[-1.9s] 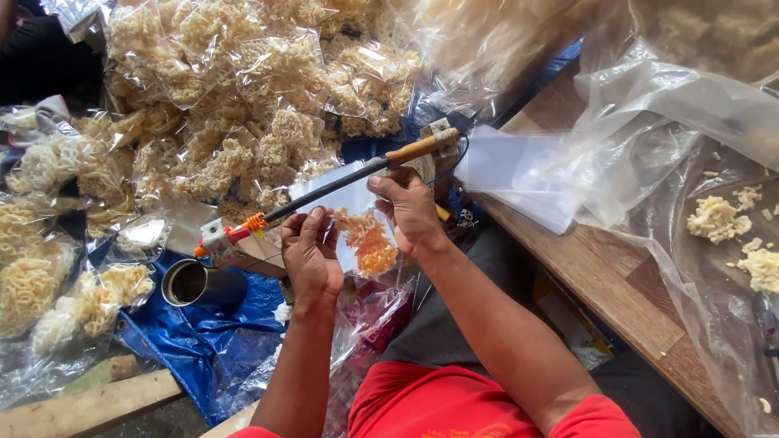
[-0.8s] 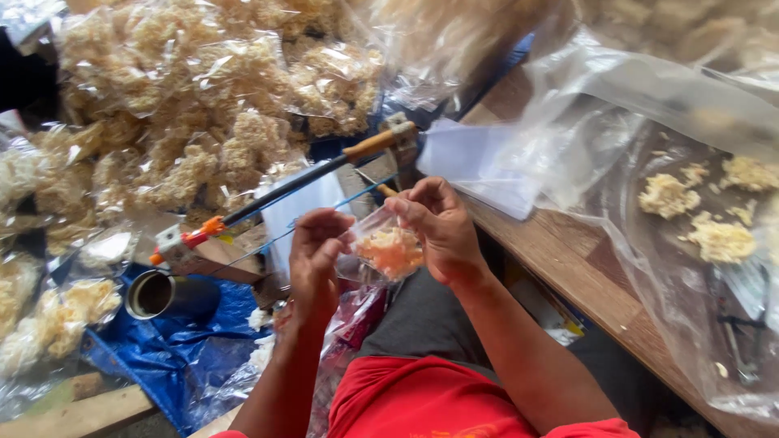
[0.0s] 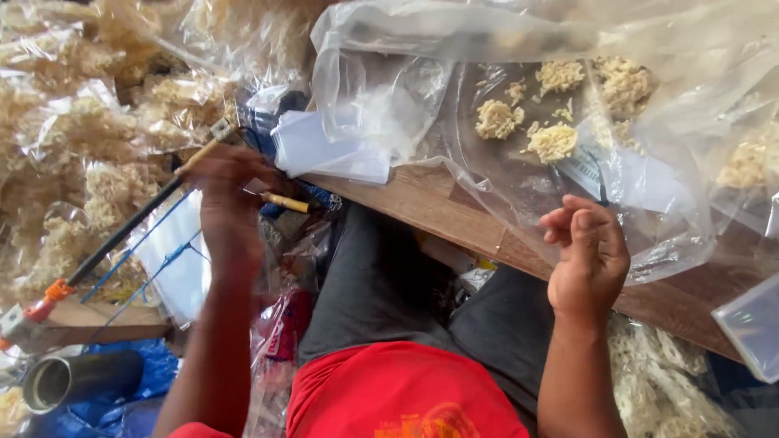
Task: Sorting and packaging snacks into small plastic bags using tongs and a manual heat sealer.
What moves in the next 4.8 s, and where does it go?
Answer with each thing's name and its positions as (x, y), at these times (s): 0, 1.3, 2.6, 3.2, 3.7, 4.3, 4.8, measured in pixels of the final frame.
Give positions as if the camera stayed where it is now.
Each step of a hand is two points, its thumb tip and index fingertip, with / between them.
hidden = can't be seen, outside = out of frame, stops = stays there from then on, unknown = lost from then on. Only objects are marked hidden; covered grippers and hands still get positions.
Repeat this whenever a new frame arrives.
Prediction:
small clear plastic bag: hidden (366, 244) (443, 188) (459, 205) (447, 222) (442, 244) (425, 262)
metal tongs with black handle: (593, 189) (620, 199) (591, 184) (577, 225) (575, 234) (529, 235) (521, 249)
round pale rice cracker: (553, 142) (553, 142) (553, 142) (530, 206) (525, 218) (483, 227) (487, 238)
left hand: (222, 155)/(246, 156) (350, 232)/(354, 230) (432, 184)/(429, 179) (460, 206)/(450, 205) (455, 218)/(446, 208) (451, 232)/(456, 227) (447, 242)/(453, 234)
right hand: (585, 216)/(569, 205) (602, 219)/(622, 201) (601, 213)/(616, 184) (611, 257)/(600, 218) (607, 264)/(595, 229) (563, 260)/(544, 228) (546, 277)/(533, 231)

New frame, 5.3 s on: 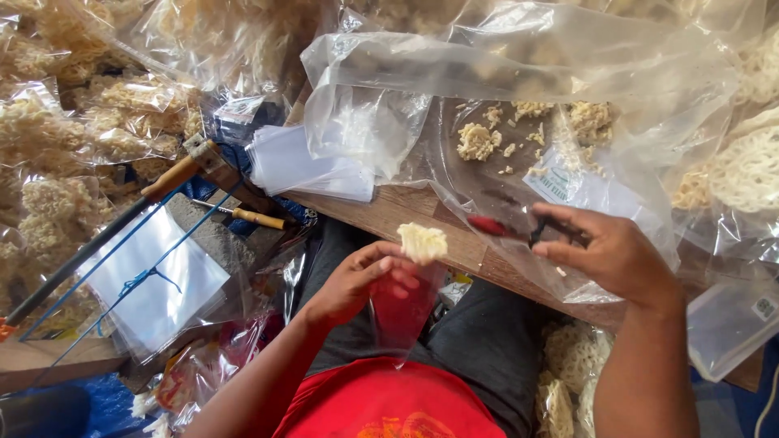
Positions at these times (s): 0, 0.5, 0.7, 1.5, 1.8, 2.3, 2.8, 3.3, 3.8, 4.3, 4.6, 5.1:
small clear plastic bag: (404, 304) (395, 288) (416, 267) (378, 263) (384, 292) (439, 269) (441, 305) (439, 313) (412, 306) (383, 322) (380, 293) (470, 385)
metal tongs with black handle: (517, 227) (535, 213) (539, 213) (432, 251) (469, 254) (538, 283) (544, 291) (554, 294) (517, 334) (445, 314) (490, 308) (562, 198)
round pale rice cracker: (422, 242) (390, 239) (409, 222) (417, 226) (448, 224) (495, 256) (496, 267) (512, 283) (430, 323) (435, 312) (464, 292) (548, 177)
left hand: (389, 262)/(406, 255) (378, 234)/(385, 245) (398, 208)/(405, 217) (360, 237)/(369, 247) (364, 273)/(373, 284) (439, 269)/(435, 258) (461, 279)/(466, 263) (460, 279)/(469, 264) (400, 259)/(400, 260) (369, 282)/(369, 301) (358, 228)/(364, 249) (489, 388)/(466, 377)
right hand: (545, 251)/(539, 208) (525, 234)/(552, 204) (532, 238)/(558, 208) (449, 271)/(452, 252) (495, 277)/(491, 248) (572, 317)/(558, 272) (577, 323)/(555, 279) (598, 334)/(574, 279) (540, 365)/(531, 325) (458, 326)/(455, 318) (516, 330)/(509, 304) (569, 225)/(579, 201)

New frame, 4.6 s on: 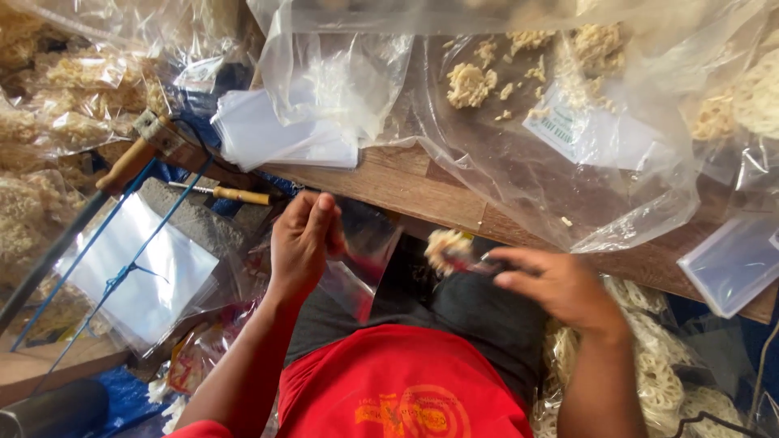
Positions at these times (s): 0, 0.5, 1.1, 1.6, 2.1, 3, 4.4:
small clear plastic bag: (359, 262) (459, 345) (408, 210) (456, 142) (454, 149) (463, 188) (446, 211)
metal tongs with black handle: (477, 264) (545, 139) (552, 127) (592, 133) (567, 152) (545, 170) (504, 205)
round pale rice cracker: (448, 251) (528, 116) (530, 97) (550, 93) (521, 125) (501, 155) hidden
left hand: (326, 195)/(337, 217) (478, 345)/(455, 337) (450, 148)/(442, 152) (451, 141)/(446, 134) (453, 149)/(444, 134) (482, 171)/(481, 157) (469, 195)/(447, 206)
right hand: (505, 283)/(497, 257) (554, 167)/(563, 140) (573, 155)/(577, 131) (619, 184)/(632, 129) (591, 197)/(599, 148) (584, 200)/(570, 163) (535, 227)/(513, 194)

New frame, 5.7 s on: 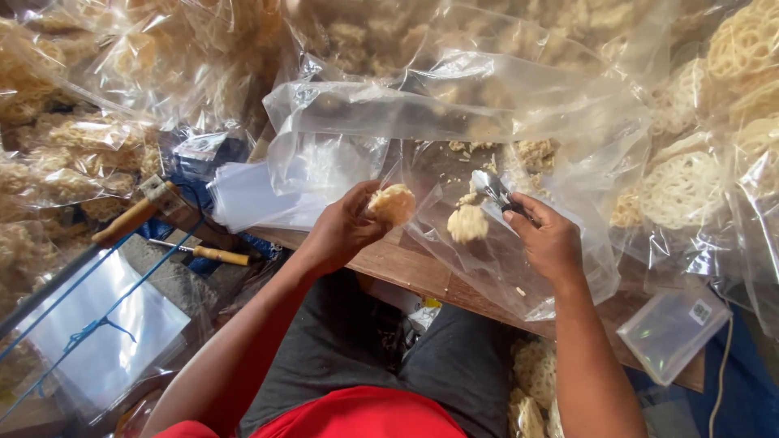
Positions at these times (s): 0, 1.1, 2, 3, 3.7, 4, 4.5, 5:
small clear plastic bag: (392, 201) (406, 220) (426, 242) (420, 294) (365, 318) (328, 296) (320, 295) (369, 269)
metal tongs with black handle: (503, 197) (532, 299) (536, 271) (507, 277) (486, 233) (483, 221) (430, 252) (512, 175)
round pale rice cracker: (391, 204) (401, 224) (422, 239) (408, 313) (361, 350) (339, 329) (331, 326) (379, 299)
round pale rice cracker: (467, 223) (489, 240) (487, 240) (443, 278) (364, 300) (321, 278) (312, 275) (363, 246)
left hand: (393, 228)/(386, 184) (396, 252)/(400, 216) (405, 259)/(418, 219) (425, 306)/(437, 258) (354, 311)/(367, 273) (313, 295)/(322, 250) (300, 293)/(309, 246) (364, 279)/(352, 227)
right hand: (506, 216)/(515, 196) (531, 322)/(549, 296) (573, 311)/(559, 267) (550, 298)/(526, 271) (484, 245)/(493, 216) (483, 236)/(499, 205) (436, 272)/(445, 242) (509, 164)/(522, 161)

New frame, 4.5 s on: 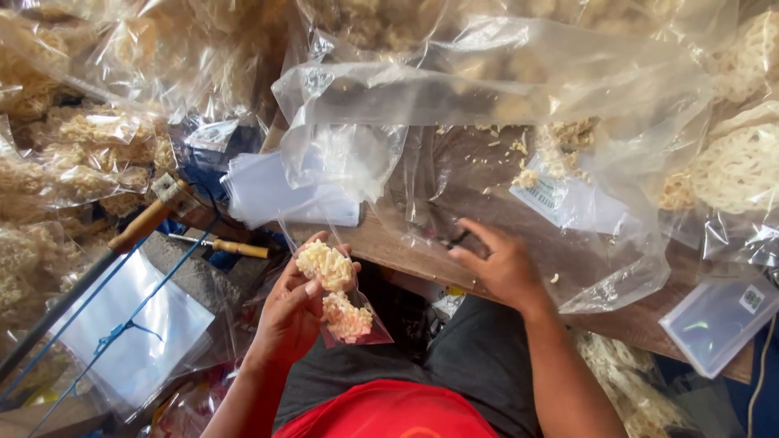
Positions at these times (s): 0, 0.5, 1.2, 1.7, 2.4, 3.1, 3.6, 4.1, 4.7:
small clear plastic bag: (335, 286) (384, 256) (447, 210) (455, 228) (479, 255) (478, 262) (476, 254) (473, 255) (446, 277)
metal tongs with black handle: (448, 236) (535, 149) (564, 173) (577, 215) (579, 252) (591, 252) outside (620, 269) (580, 282)
round pale rice cracker: (347, 318) (395, 287) hidden hidden hidden (457, 286) (457, 278) (453, 281) (430, 304)
round pale rice cracker: (325, 264) (377, 231) (438, 213) (445, 231) (474, 253) (478, 259) (468, 244) (465, 245) (440, 269)
irregular pale rice cracker: (557, 155) (547, 147) (532, 136) (526, 200) (540, 243) (541, 246) (505, 230) (504, 228) (478, 244)
left hand: (313, 285)/(321, 234) (380, 268)/(365, 212) (426, 248)/(432, 179) (427, 263)/(444, 195) (453, 279)/(479, 235) (492, 285)/(493, 232) (478, 266)/(490, 220) (476, 267)/(487, 218) (459, 273)/(466, 232)
right hand: (454, 256)/(463, 224) (532, 137)/(546, 133) (594, 209)/(587, 172) (629, 252)/(611, 202) (617, 280)/(598, 243) (632, 284)/(612, 241) outside (667, 304)/(651, 244) (622, 319)/(602, 259)

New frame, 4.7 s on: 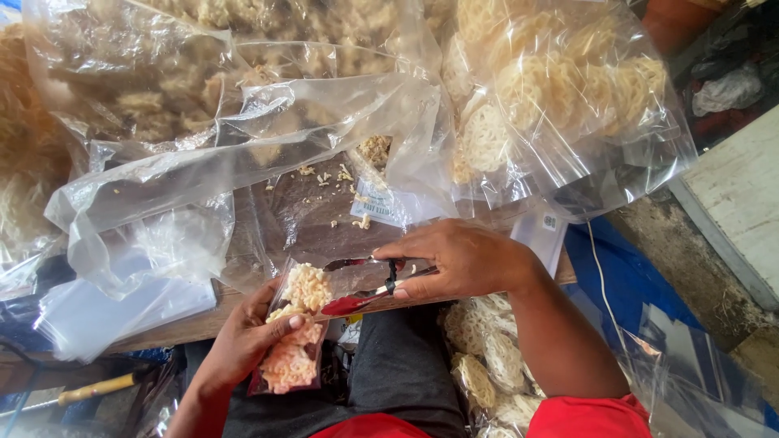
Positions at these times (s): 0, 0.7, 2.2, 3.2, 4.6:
small clear plastic bag: (295, 331) (289, 346) (281, 288) (305, 295) (325, 318)
metal tongs with black handle: (369, 282) (358, 302) (330, 264) (335, 276) (354, 276)
round pale rice cracker: (290, 364) (289, 374) (313, 311) (329, 322) hidden
round pale rice cracker: (293, 325) (292, 342) (281, 292) (302, 296) hidden
irregular pale rice cracker: (307, 287) (297, 307) (250, 264) (274, 265) hidden
left hand: (300, 321)/(300, 280) (278, 310)/(295, 303) (209, 262)/(230, 251) (259, 264)/(262, 248) (330, 350)/(317, 319)
right hand: (402, 295)/(381, 254) (396, 306)/(365, 271) (333, 294)/(342, 253) (338, 303)/(351, 255) (348, 311)/(362, 253)

